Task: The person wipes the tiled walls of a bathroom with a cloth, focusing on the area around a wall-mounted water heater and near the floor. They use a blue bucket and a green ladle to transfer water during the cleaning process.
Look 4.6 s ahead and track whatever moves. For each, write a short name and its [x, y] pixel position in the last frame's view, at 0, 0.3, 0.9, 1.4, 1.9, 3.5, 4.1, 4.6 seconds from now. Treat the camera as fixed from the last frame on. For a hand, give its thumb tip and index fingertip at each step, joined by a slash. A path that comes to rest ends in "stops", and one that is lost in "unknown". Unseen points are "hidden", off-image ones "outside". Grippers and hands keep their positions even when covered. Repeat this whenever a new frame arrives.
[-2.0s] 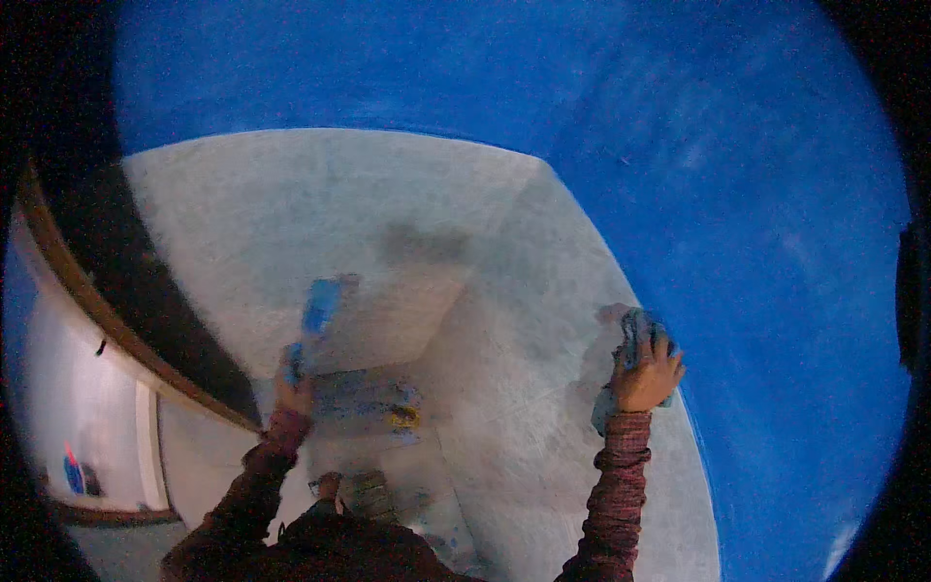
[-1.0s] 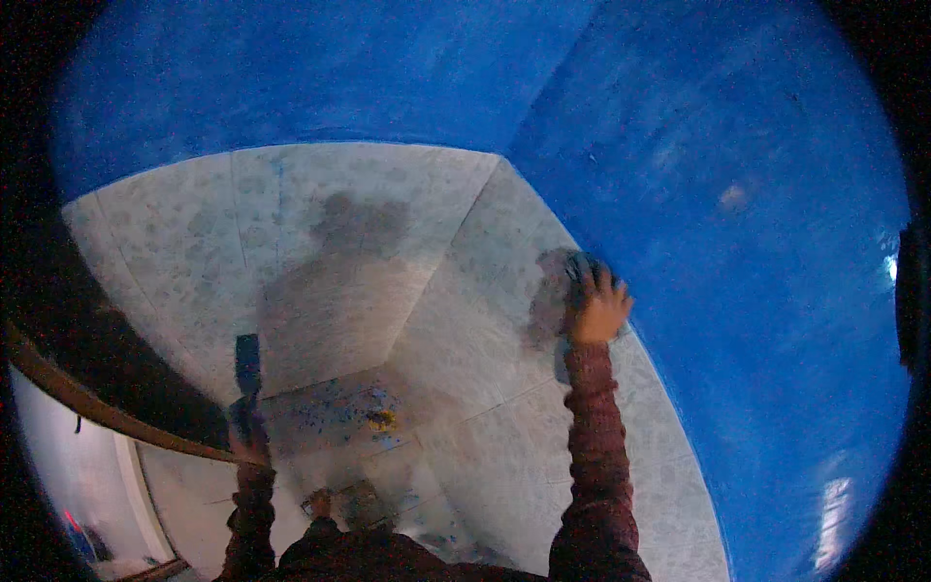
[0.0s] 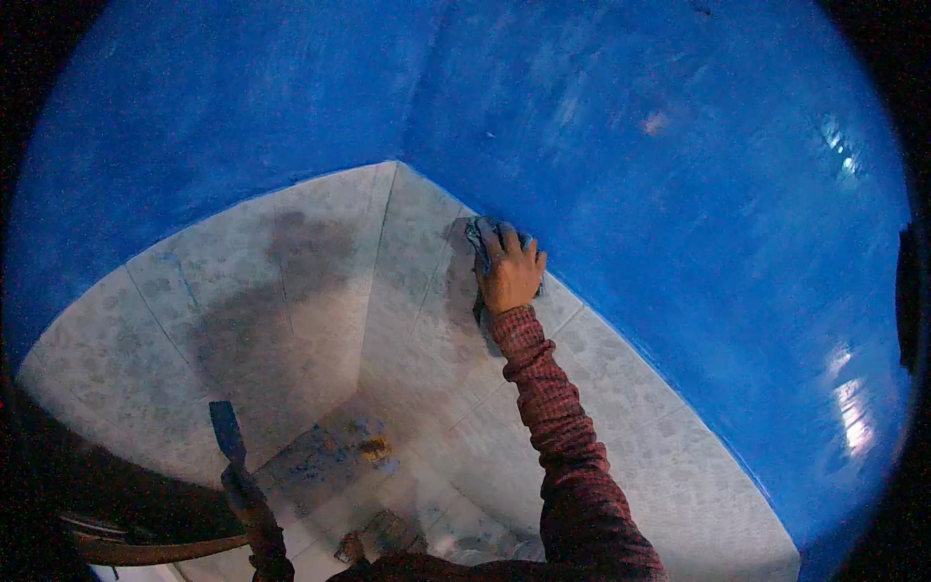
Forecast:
paint-stained cloth: [489, 250] [426, 239] [362, 238] [359, 255] [357, 267] [346, 259] [324, 249] [323, 249]
blue paintbrush: [233, 451] [240, 463] [248, 476] [234, 481] [219, 476] [223, 411] [211, 414] [222, 416]
left hand: [239, 478]/[239, 470] [248, 481]/[248, 476] [249, 492]/[251, 483] [241, 507]/[243, 498] [227, 505]/[233, 497] [230, 434]/[229, 427] [217, 437]/[213, 428] [227, 470]/[227, 464]
right hand: [486, 260]/[489, 228] [443, 225]/[440, 194] [374, 213]/[385, 208] [377, 228]/[395, 228] [373, 232]/[388, 217] [351, 244]/[373, 228] [339, 223]/[354, 209] [351, 214]/[360, 200]

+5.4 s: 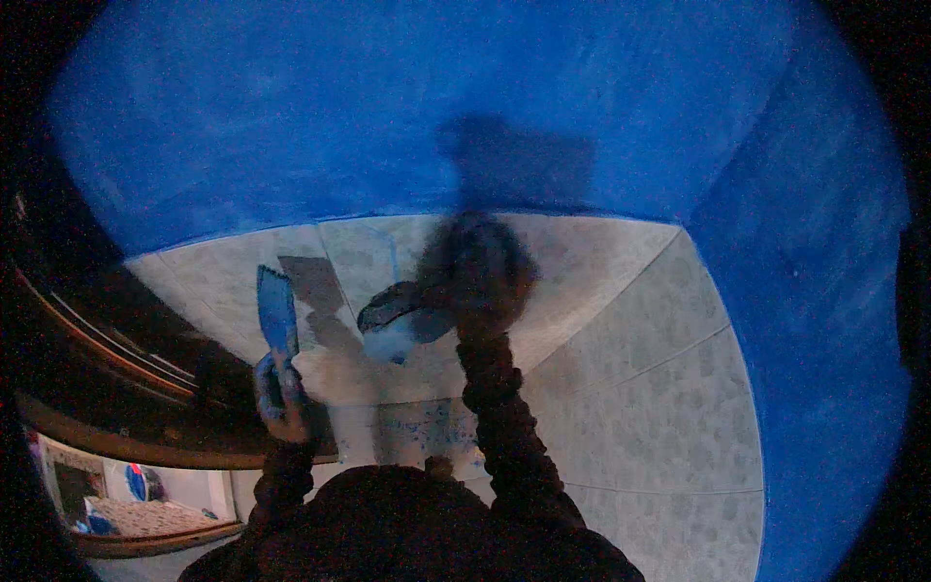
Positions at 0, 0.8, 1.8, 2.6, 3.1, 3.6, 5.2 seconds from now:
paint-stained cloth: [433, 298] [425, 313] [445, 316] [426, 320] [405, 363] [407, 364] [427, 354]
blue paintbrush: [279, 335] [265, 388] [283, 375] [258, 402] [252, 419] [249, 406] [237, 389]
left hand: [287, 376]/[282, 359] [279, 424]/[270, 403] [293, 415]/[286, 397] [275, 441]/[262, 422] [272, 457]/[263, 437] [267, 447]/[256, 424] [253, 431]/[245, 407]
right hand: [468, 246]/[485, 229] [426, 291]/[433, 266] [430, 309]/[436, 284] [430, 313]/[442, 300] [416, 345]/[432, 336] [409, 345]/[412, 337] [432, 330]/[442, 316]

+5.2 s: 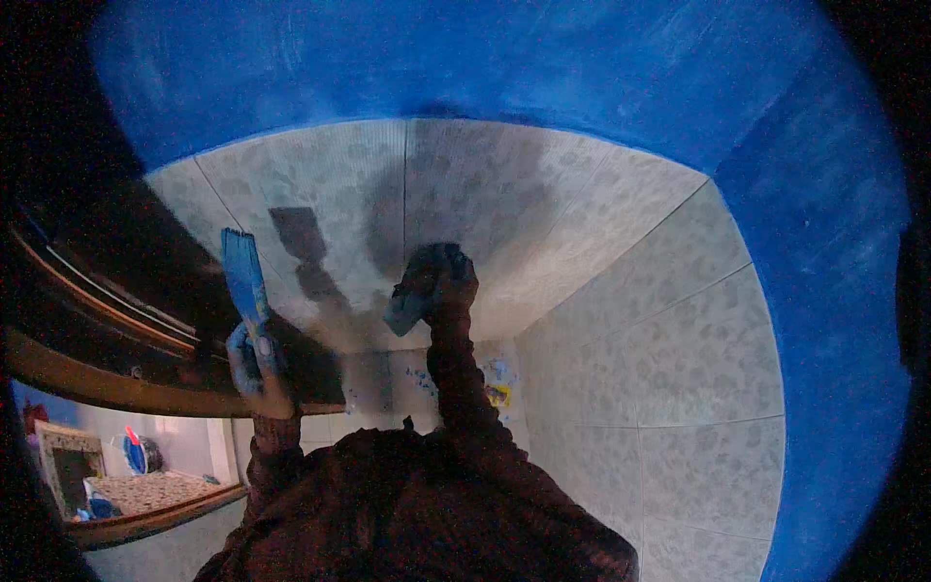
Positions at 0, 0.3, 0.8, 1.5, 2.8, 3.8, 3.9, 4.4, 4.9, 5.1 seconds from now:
paint-stained cloth: [425, 282] [429, 284] [462, 279] [473, 266] [473, 282] [453, 246] [441, 242] [402, 278] [336, 311] [280, 316]
blue paintbrush: [250, 300] [269, 284] [269, 310] [293, 299] [194, 383] [163, 503] [154, 498] [146, 496] [144, 499] [148, 507]
brown wooden door: [124, 306] [124, 306] [124, 306] [124, 306] [103, 357] [73, 434] [69, 422] [63, 411] [67, 414] [76, 427]
left hand: [263, 339]/[256, 319] [278, 328]/[270, 308] [282, 352]/[274, 332] [302, 344]/[293, 321] [215, 412]/[199, 404] [192, 528]/[176, 528] [182, 523]/[164, 522] [168, 520]/[157, 518] [164, 516]/[155, 514] [170, 522]/[161, 523]
right hand: [430, 260]/[439, 248] [453, 270]/[446, 262] [472, 262]/[474, 254] [480, 257]/[480, 252] [457, 272]/[469, 269] [433, 239]/[446, 227] [435, 226]/[451, 218] [387, 237]/[401, 225] [306, 270]/[310, 264] [260, 277]/[263, 272]

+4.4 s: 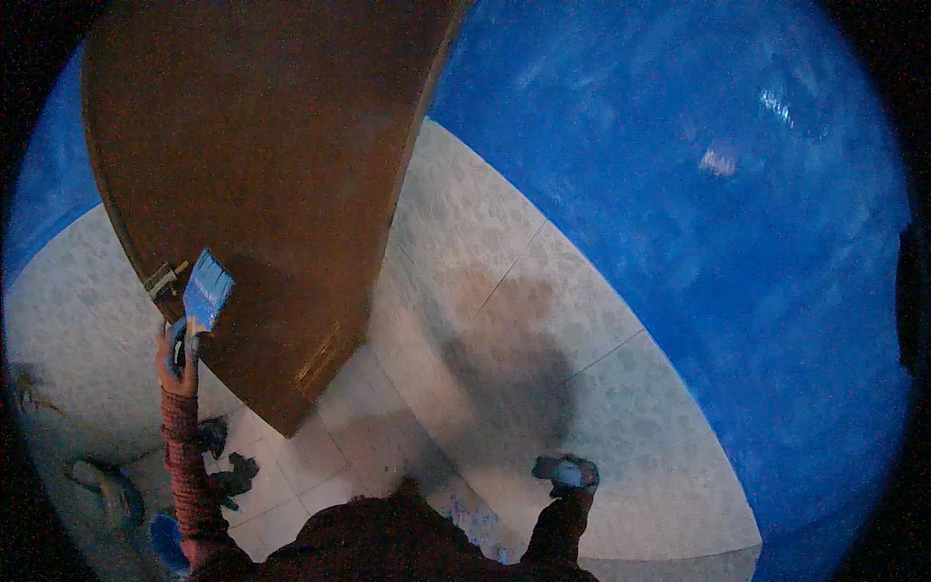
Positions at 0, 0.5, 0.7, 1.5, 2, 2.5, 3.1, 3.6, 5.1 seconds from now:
paint-stained cloth: [566, 471] [507, 443] [476, 400] [442, 304] [439, 304] [461, 434] [303, 441] [148, 301] [36, 283]
blue paintbrush: [201, 308] [200, 310] [193, 317] [267, 391] [260, 415] [223, 475] [169, 513] [129, 531] hidden
brown wooden door: [259, 167] [265, 178] [307, 112] stops
left hand: [188, 346]/[181, 327] [195, 345]/[188, 328] [193, 355]/[183, 339] [266, 421]/[255, 410] [265, 443]/[255, 434] [251, 497]/[241, 489] [190, 528]/[185, 520] [147, 547]/[143, 540] unknown
right hand: [590, 440]/[601, 441] [526, 399]/[525, 395] [501, 366]/[498, 361] [433, 316]/[426, 313] [424, 300]/[417, 292] [428, 396]/[421, 392] [308, 436]/[297, 435] [151, 286]/[162, 257] [35, 295]/[26, 281]

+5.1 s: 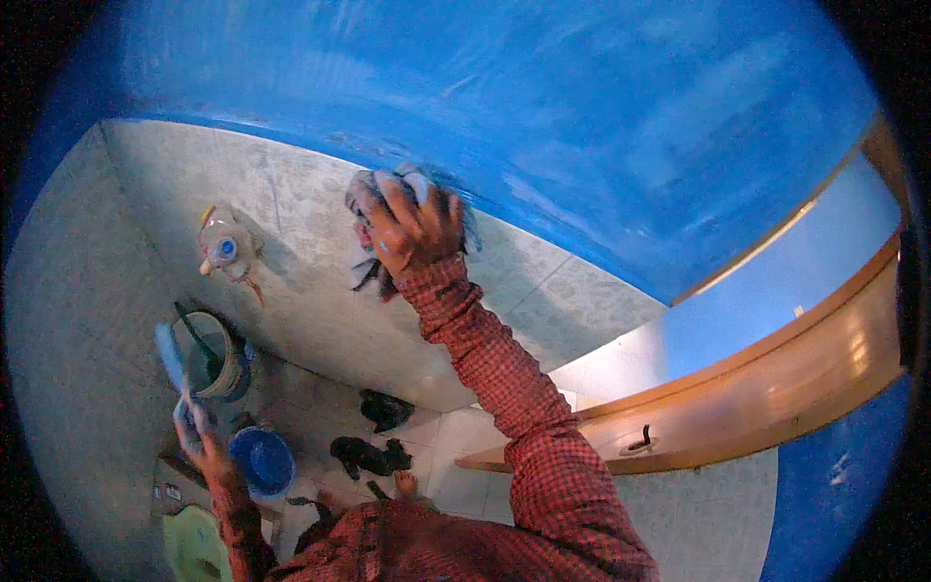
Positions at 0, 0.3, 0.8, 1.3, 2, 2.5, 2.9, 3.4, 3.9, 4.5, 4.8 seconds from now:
paint-stained cloth: [400, 218] [501, 294] [332, 208] [350, 229] [320, 259] [299, 272] [272, 222] [292, 238] [311, 285] [287, 308] [277, 296]
blue paintbrush: [179, 378] [181, 364] [188, 337] [141, 426] [133, 476] [132, 444] [134, 475] [136, 489] [136, 491] [130, 464] [133, 413]
left hand: [196, 411]/[192, 393] [197, 403]/[191, 385] [200, 372]/[198, 353] [161, 453]/[159, 440] [157, 502]/[150, 491] [151, 474]/[145, 460] [157, 501]/[151, 490] [157, 512]/[151, 502] [156, 517]/[151, 503] [150, 492]/[147, 481] [151, 441]/[151, 434]
right hand: [377, 228]/[375, 193] [495, 294]/[494, 269] [326, 224]/[313, 183] [351, 222]/[341, 191] [318, 254]/[303, 228] [302, 265]/[289, 250] [281, 226]/[268, 206] [299, 238]/[287, 216] [303, 286]/[292, 261] [293, 286]/[285, 286] [283, 296]/[278, 296]

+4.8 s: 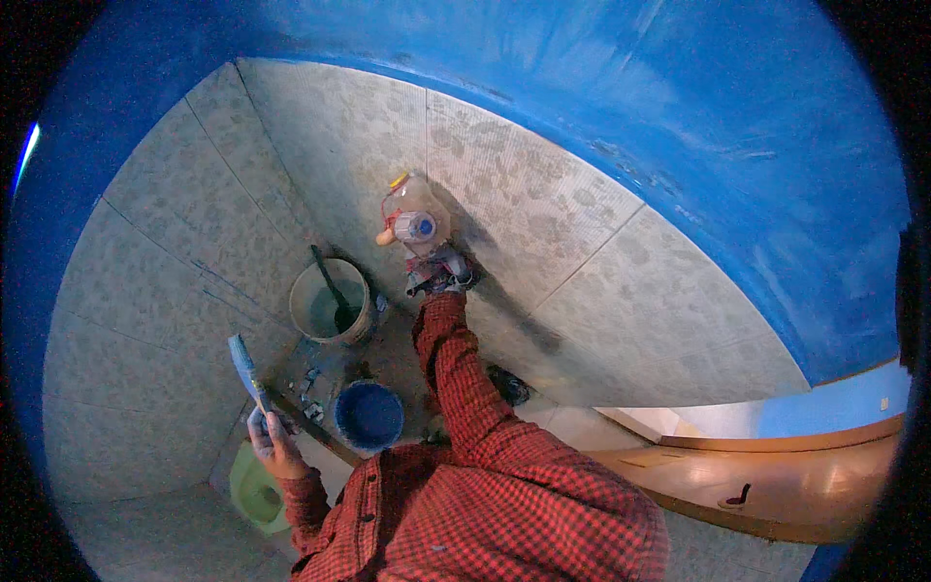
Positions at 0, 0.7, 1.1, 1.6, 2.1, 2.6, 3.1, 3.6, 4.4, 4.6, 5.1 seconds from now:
paint-stained cloth: [439, 271] [491, 308] [430, 398] [426, 379] [446, 372] [389, 371] [333, 263] [343, 178] [359, 208] [376, 221] [350, 204]
blue paintbrush: [252, 384] [251, 379] [400, 369] [467, 342] [485, 351] [537, 324] [826, 295] [761, 410] [688, 336] [678, 330] [673, 331]
left hand: [270, 418]/[270, 408] [262, 416]/[265, 401] [386, 413]/[384, 384] [448, 395]/[439, 369] [440, 377]/[438, 354] [383, 374]/[364, 353] [324, 253]/[313, 243] [350, 173]/[334, 165] [361, 202]/[346, 195] [367, 206]/[351, 207] [333, 187]/[320, 189]
right hand: [448, 272]/[440, 270] [499, 276]/[492, 270] [436, 385]/[443, 365] [459, 364]/[455, 353] [472, 384]/[464, 366] [515, 368]/[500, 346] [799, 307]/[778, 277] [736, 389]/[726, 378] [669, 345]/[668, 340] [660, 344]/[660, 337] [657, 339]/[661, 332]

